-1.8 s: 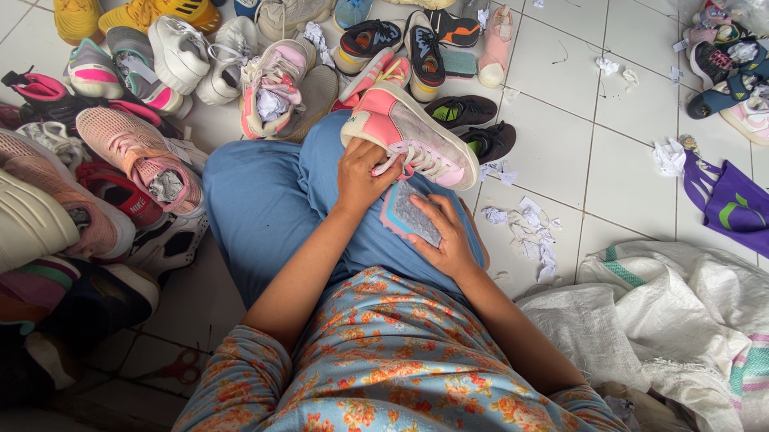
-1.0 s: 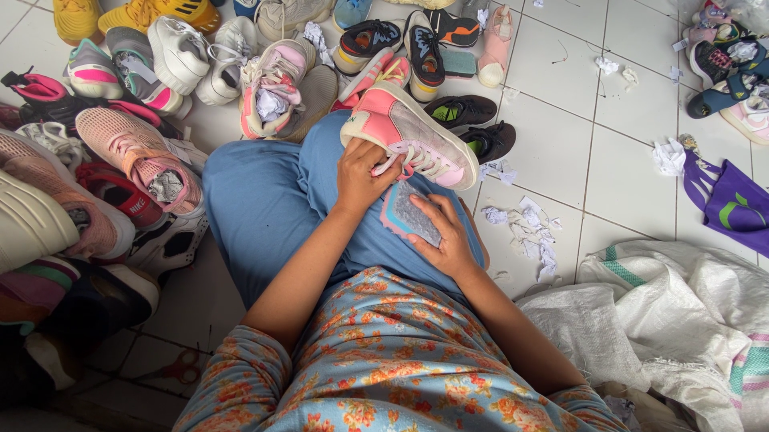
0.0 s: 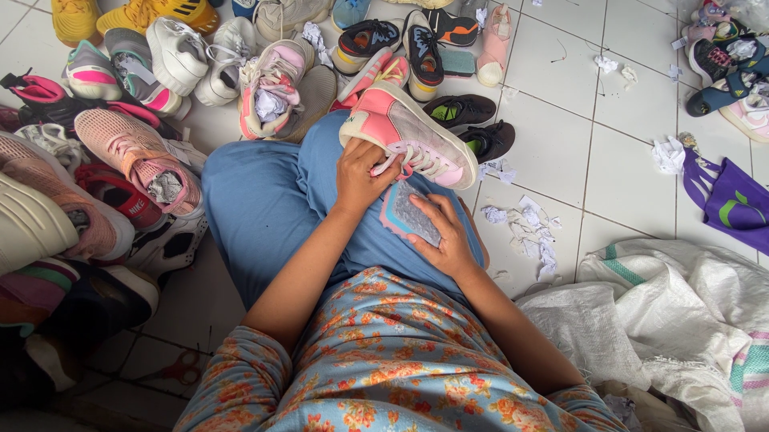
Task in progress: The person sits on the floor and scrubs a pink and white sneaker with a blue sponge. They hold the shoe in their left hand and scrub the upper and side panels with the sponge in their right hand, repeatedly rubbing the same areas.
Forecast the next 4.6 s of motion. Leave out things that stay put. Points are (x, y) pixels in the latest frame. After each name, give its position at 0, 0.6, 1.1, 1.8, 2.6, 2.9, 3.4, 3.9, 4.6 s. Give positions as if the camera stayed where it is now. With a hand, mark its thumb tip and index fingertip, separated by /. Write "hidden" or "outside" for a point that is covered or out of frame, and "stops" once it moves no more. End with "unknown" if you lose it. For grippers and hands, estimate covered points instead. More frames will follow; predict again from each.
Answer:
pink and white sneaker: (408, 134) (409, 134) (409, 134) (435, 124) (498, 79) (456, 92) stops
blue scrubbing sponge: (411, 214) (411, 214) (411, 213) (491, 136) (499, 120) (509, 120) (494, 138) (483, 128) (473, 145)
left hand: (400, 155)/(380, 169) (400, 155)/(379, 169) (400, 155)/(380, 169) (424, 112)/(414, 135) (441, 112)/(450, 120) (413, 127)/(428, 133) (412, 133)/(429, 141) (418, 133)/(437, 143) (412, 131)/(434, 141)
right hand: (408, 234)/(413, 198) (409, 234)/(414, 198) (408, 234)/(413, 198) (470, 149)/(502, 122) (476, 139)/(510, 106) (486, 136)/(520, 107) (476, 150)/(507, 123) (465, 141)/(494, 113) (455, 159)/(484, 131)

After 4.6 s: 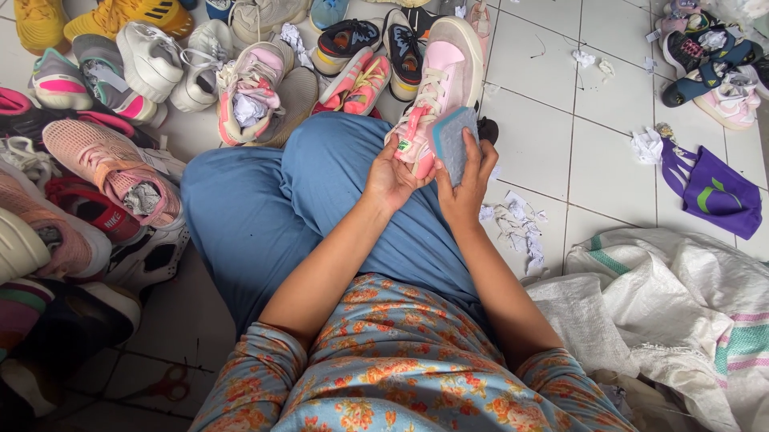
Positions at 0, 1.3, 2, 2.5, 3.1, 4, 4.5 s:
pink and white sneaker: (439, 96) (440, 99) (441, 99) (440, 96) (444, 97) (425, 105) (393, 142)
blue scrubbing sponge: (455, 144) (472, 109) (463, 130) (489, 142) (482, 130) (531, 111) (439, 140)
left hand: (394, 131)/(417, 141) (402, 131)/(423, 143) (400, 132)/(421, 144) (395, 132)/(417, 140) (399, 132)/(420, 142) (389, 106)/(376, 133) (376, 146)/(358, 164)
right hand: (438, 158)/(466, 129) (454, 124)/(481, 93) (445, 142)/(471, 114) (469, 154)/(501, 131) (462, 144)/(492, 117) (505, 128)/(544, 97) (434, 161)/(442, 124)

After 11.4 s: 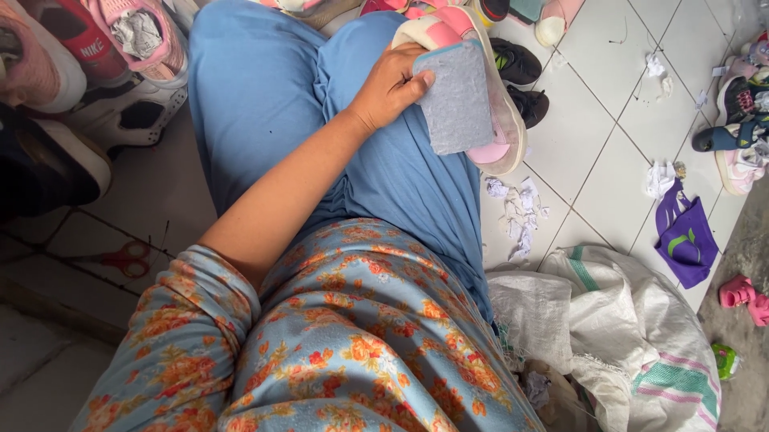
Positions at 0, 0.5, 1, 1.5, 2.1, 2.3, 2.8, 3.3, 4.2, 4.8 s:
pink and white sneaker: (471, 72) (480, 69) (483, 29) (456, 63) (469, 94) (458, 90) (473, 84) (472, 84) (460, 75) (472, 89)
blue scrubbing sponge: (455, 98) (459, 97) (484, 87) (496, 82) (521, 46) (492, 52) (538, 94) (535, 96) (499, 98) (545, 112)
left hand: (433, 71)/(409, 83) (437, 74)/(412, 84) (465, 68)/(432, 79) (457, 93)/(423, 102) (449, 92)/(427, 102) stops
right hand: (539, 363)/(543, 368) (557, 366)/(570, 367) (465, 152)/(555, 73) (476, 111)/(517, 61) (502, 70)/(529, 24) (482, 78)/(506, 27) (516, 117)/(546, 80) (518, 121)/(553, 85) (486, 119)/(521, 76) (525, 129)/(555, 99)

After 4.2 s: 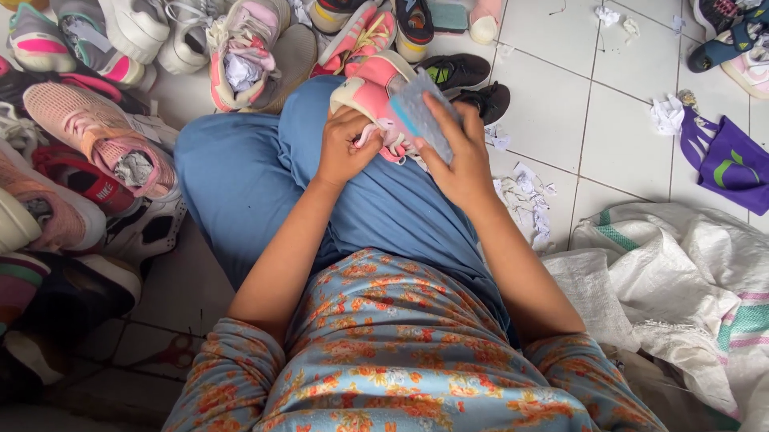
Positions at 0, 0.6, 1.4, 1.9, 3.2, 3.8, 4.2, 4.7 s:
pink and white sneaker: (388, 110) (403, 117) (400, 120) (397, 111) (385, 114) (402, 115) stops
blue scrubbing sponge: (424, 116) (480, 110) (433, 72) (449, 128) (407, 92) (460, 110) (461, 115) (427, 88)
right hand: (424, 138)/(431, 92) (470, 131)/(483, 95) (430, 92)/(434, 51) (447, 148)/(460, 107) (410, 113)/(410, 67) (451, 131)/(461, 93) (453, 134)/(464, 97) (428, 108)/(432, 66)

